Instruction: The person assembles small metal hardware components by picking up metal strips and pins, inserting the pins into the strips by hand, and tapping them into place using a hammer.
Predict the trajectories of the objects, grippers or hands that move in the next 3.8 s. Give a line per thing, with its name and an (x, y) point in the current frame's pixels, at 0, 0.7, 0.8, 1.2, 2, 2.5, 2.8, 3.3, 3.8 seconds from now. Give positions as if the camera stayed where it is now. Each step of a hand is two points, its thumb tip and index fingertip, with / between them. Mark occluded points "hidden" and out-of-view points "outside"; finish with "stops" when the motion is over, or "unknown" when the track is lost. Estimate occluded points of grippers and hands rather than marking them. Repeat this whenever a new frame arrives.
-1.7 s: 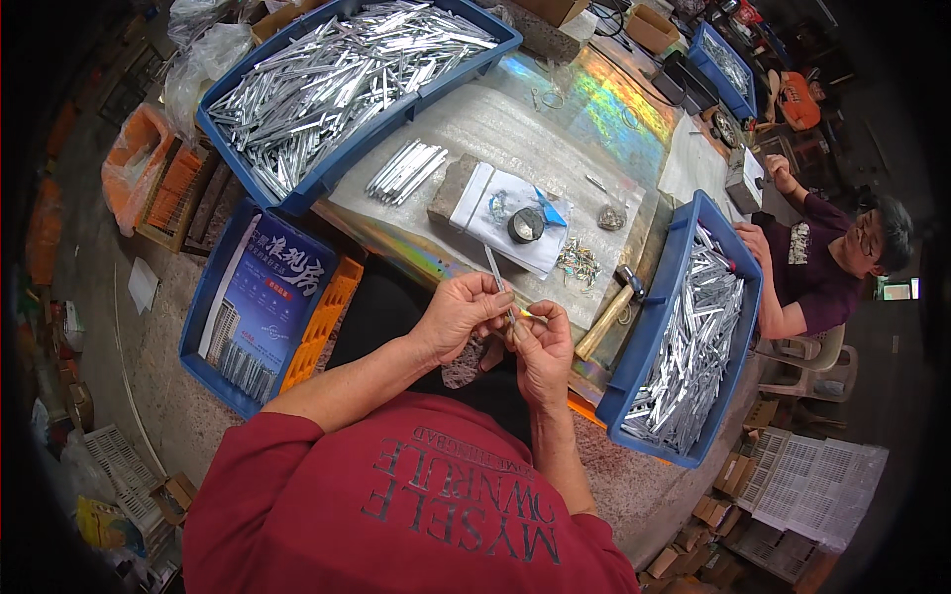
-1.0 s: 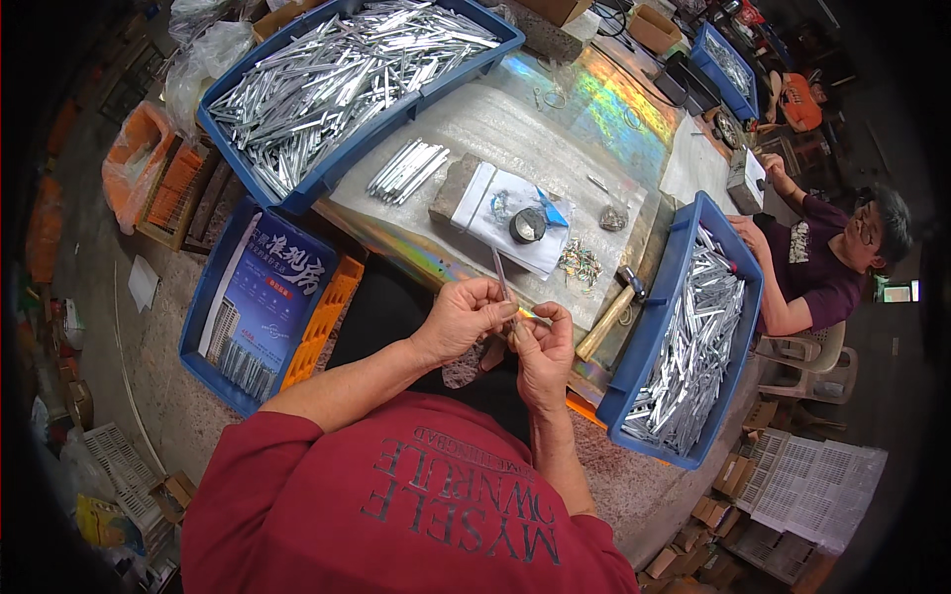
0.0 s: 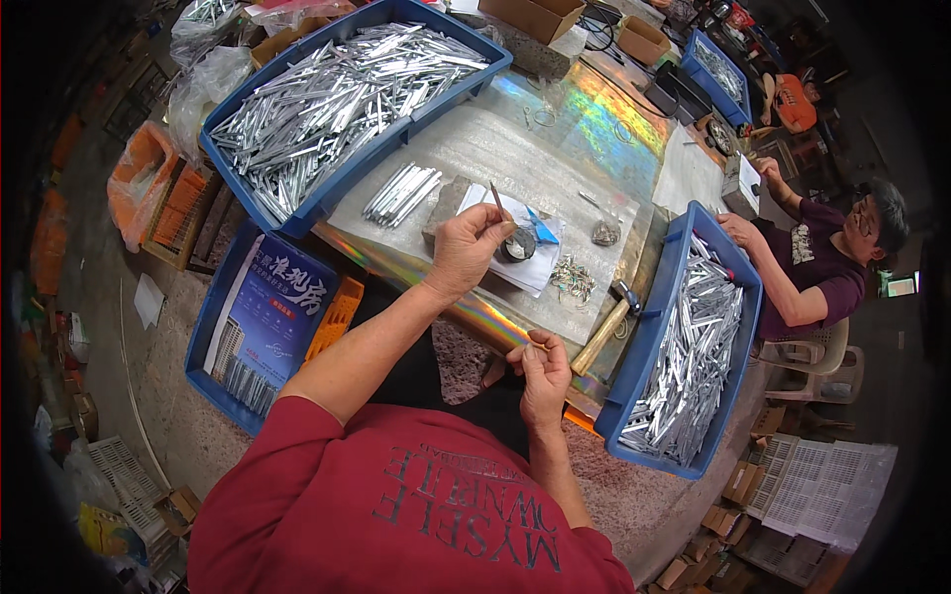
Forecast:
wooden-handled hammer: (608, 325) (608, 325) (608, 325) (608, 325) (621, 316) (617, 261) (685, 263) (627, 279) (607, 314)
single silver metal strip: (501, 208) (527, 238) (526, 239) (526, 246) (530, 255) (531, 258) (529, 258) (530, 257) (518, 243)
left hand: (512, 225)/(513, 223) (523, 243)/(525, 233) (522, 244)/(524, 234) (524, 239)/(520, 233) (527, 246)/(526, 235) (527, 247)/(526, 238) (524, 247)/(524, 237) (523, 246)/(523, 237) (516, 234)/(516, 228)
right hand: (530, 347)/(531, 332) (545, 230)/(552, 211) (531, 222)/(536, 206) (511, 274)/(520, 252) (596, 336)/(613, 317) (606, 314)/(635, 266) (656, 325)/(700, 272) (615, 319)/(636, 286) (607, 321)/(609, 308)

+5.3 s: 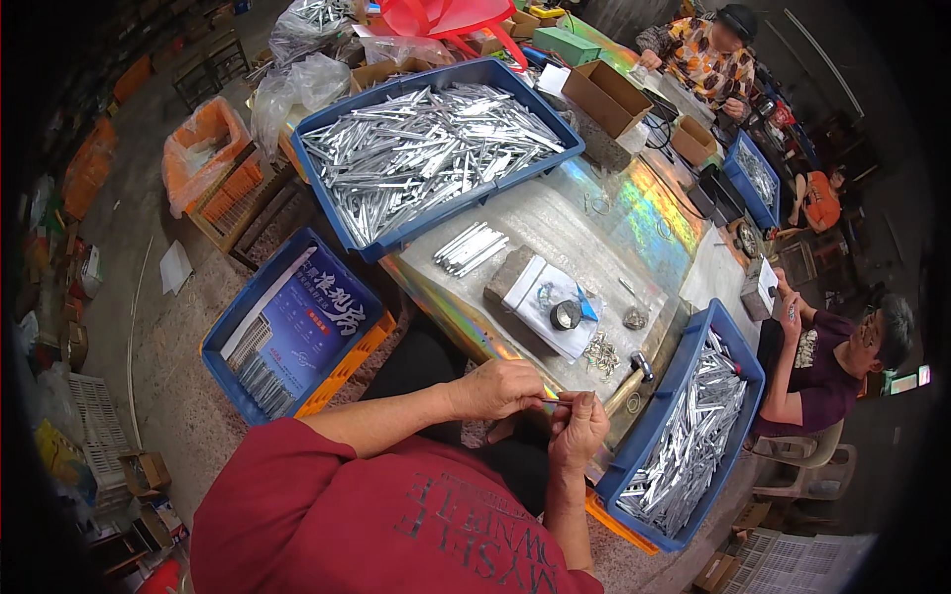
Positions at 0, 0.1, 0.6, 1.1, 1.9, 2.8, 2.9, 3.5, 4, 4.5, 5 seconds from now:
bunch of silver metal strips: (471, 249) (471, 249) (471, 249) (471, 249) (471, 249) (474, 243) (474, 243) (478, 243) (479, 243) (493, 232) (505, 205)
left hand: (540, 403)/(538, 393) (533, 393)/(530, 385) (458, 248)/(451, 249) (465, 250)/(454, 245) (477, 251)/(478, 230) (483, 248)/(488, 224) (483, 245)/(488, 222) (484, 244)/(485, 228) (482, 248)/(486, 240) (487, 241)/(485, 230) (522, 221)/(511, 214)
right hand: (588, 391)/(567, 392) (581, 385)/(562, 381) (573, 386)/(562, 380) (587, 380)/(576, 377) stops

